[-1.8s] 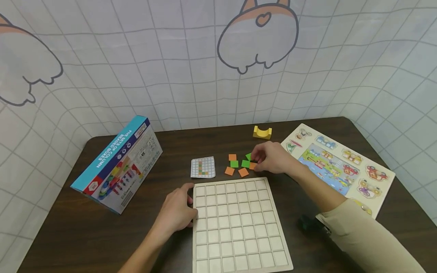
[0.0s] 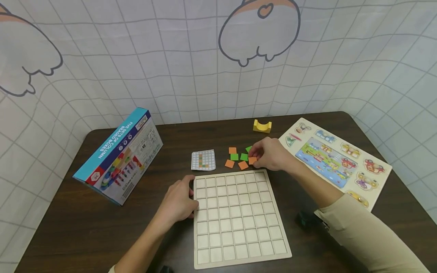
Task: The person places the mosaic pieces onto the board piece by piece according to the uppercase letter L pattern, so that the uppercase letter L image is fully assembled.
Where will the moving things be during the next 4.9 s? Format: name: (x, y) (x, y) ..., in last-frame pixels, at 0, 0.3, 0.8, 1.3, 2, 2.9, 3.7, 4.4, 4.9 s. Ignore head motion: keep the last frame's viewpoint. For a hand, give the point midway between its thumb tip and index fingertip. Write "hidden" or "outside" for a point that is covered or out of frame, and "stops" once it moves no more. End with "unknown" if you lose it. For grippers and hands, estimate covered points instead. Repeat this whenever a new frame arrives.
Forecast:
orange square tile: (252, 160) (250, 162) (242, 169) (231, 181) (223, 189) stops
right hand: (250, 160) (248, 162) (240, 171) (230, 183) (223, 188) (222, 189) (221, 189) (223, 183) (228, 178)

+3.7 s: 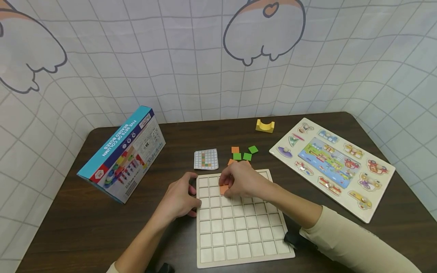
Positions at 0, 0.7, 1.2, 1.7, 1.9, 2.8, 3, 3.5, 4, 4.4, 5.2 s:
right hand: (223, 189) (226, 182) (230, 177) (237, 170) (240, 165) (251, 152) stops

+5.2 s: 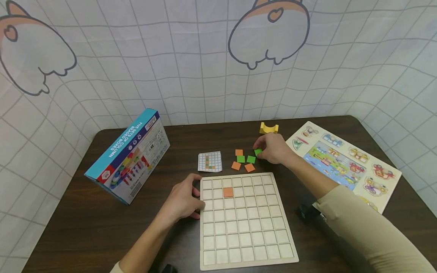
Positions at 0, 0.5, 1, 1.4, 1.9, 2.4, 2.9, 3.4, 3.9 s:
green square tile: (257, 152) (258, 153) (258, 157) (257, 159) (254, 163) (251, 168) (247, 174) (243, 182) (238, 189)
right hand: (255, 152) (254, 153) (254, 156) (254, 159) (251, 164) (247, 169) (244, 175) (241, 182) (237, 190)

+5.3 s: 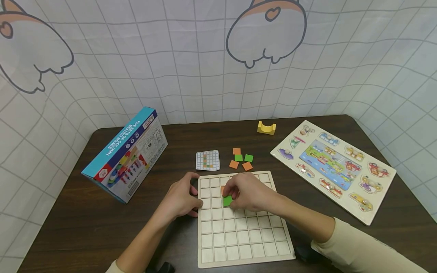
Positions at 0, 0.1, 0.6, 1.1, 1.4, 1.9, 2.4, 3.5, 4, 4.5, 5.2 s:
right hand: (228, 200) (228, 200) (228, 200) (228, 199) (227, 198) (230, 190) (234, 182) (246, 168) stops

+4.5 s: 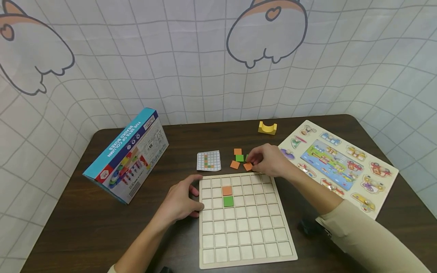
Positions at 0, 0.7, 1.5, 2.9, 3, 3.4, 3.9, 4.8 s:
orange square tile: (249, 167) (248, 167) (248, 166) (248, 173) (247, 175) (245, 180) (241, 187) (235, 199)
right hand: (249, 164) (247, 165) (247, 166) (245, 173) (245, 175) (244, 180) (240, 187) (234, 198)

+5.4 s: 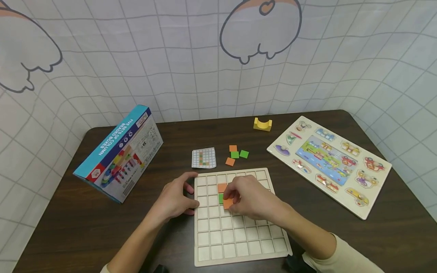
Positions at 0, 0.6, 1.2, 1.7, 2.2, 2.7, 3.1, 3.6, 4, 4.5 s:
right hand: (227, 202) (226, 207) (227, 208) (227, 208) (226, 207) (226, 207) (226, 206) (228, 202) (234, 189) (240, 170)

